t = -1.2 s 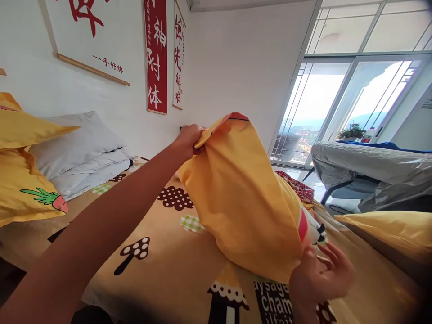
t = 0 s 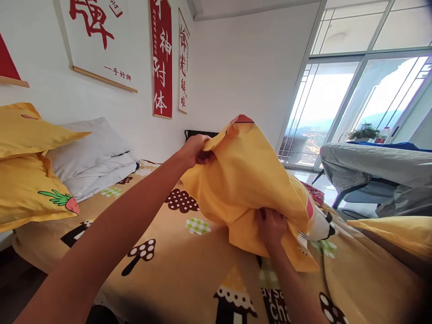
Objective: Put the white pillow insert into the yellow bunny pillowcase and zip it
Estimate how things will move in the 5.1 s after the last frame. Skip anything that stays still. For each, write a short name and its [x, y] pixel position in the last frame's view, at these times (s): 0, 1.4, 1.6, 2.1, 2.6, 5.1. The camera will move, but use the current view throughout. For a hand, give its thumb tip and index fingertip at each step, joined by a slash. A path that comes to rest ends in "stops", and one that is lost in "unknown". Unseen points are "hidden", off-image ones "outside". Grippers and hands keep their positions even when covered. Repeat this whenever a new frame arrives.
yellow bunny pillowcase: [246, 189] [203, 205] [199, 215] [210, 217] [205, 224] [216, 271]
left hand: [212, 140]/[210, 145] [154, 164]/[154, 173] [141, 169]/[141, 171] [146, 160]/[146, 164] [129, 171]/[134, 168] unknown
right hand: [260, 209]/[262, 213] [245, 196]/[249, 198] [261, 182]/[264, 187] [278, 186]/[279, 188] [279, 178]/[280, 179] unknown

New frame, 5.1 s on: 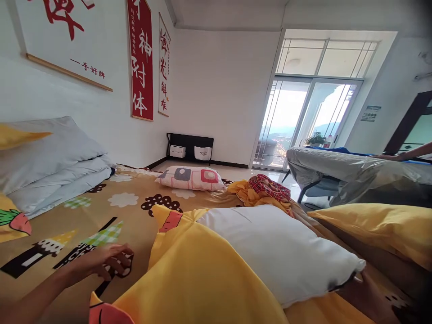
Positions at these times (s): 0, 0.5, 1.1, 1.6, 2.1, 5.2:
yellow bunny pillowcase: [199, 274] [182, 260] [166, 246] [162, 241] [158, 243] [192, 199]
white pillow insert: hidden [274, 239] [219, 220] [222, 222] [222, 222] hidden

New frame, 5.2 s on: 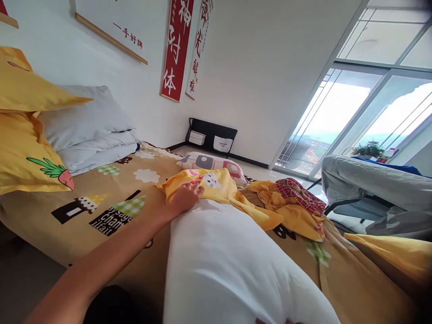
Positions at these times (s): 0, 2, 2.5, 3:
left hand: [195, 193]/[201, 189] [196, 175]/[198, 174] [210, 175]/[206, 173] [154, 187]/[155, 195]

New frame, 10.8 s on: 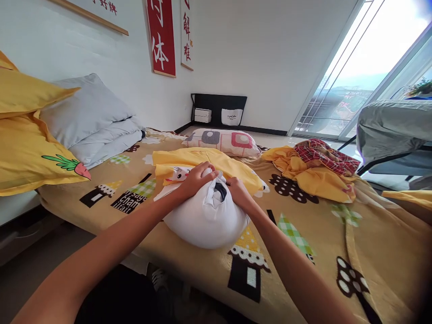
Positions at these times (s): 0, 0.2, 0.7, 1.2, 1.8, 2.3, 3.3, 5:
yellow bunny pillowcase: [213, 164] [213, 164] [213, 164] [213, 164] [213, 164] [209, 163] [205, 158] hidden
white pillow insert: [205, 214] [205, 217] [207, 219] [207, 207] [205, 214] [206, 219] [200, 196] [225, 188]
left hand: [218, 172]/[215, 174] [226, 180]/[217, 183] [225, 181]/[214, 182] [222, 176]/[217, 177] [195, 172]/[193, 177] [196, 175]/[198, 175] [183, 162]/[186, 161] unknown
right hand: [217, 181]/[228, 192] [222, 178]/[231, 192] [246, 181]/[239, 183] [208, 198]/[226, 177] [213, 214]/[203, 194] [214, 225]/[204, 205] [197, 174]/[199, 174] [233, 156]/[239, 159]

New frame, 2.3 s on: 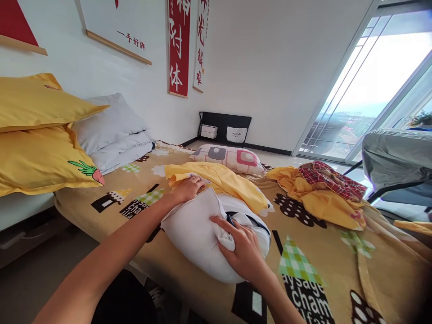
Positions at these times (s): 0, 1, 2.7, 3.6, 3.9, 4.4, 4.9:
yellow bunny pillowcase: [217, 178] [213, 173] hidden [198, 169] [203, 166] [218, 158] [222, 154]
white pillow insert: [213, 232] [206, 209] [231, 203] [248, 201] [251, 201] [272, 199] [270, 192]
left hand: [203, 188]/[205, 189] [192, 175]/[195, 174] unknown
right hand: [221, 240]/[212, 218] [205, 187]/[206, 187] [239, 173]/[245, 176] [210, 194]/[211, 180] [221, 187]/[222, 174] [222, 205]/[219, 189] [229, 198]/[226, 181]

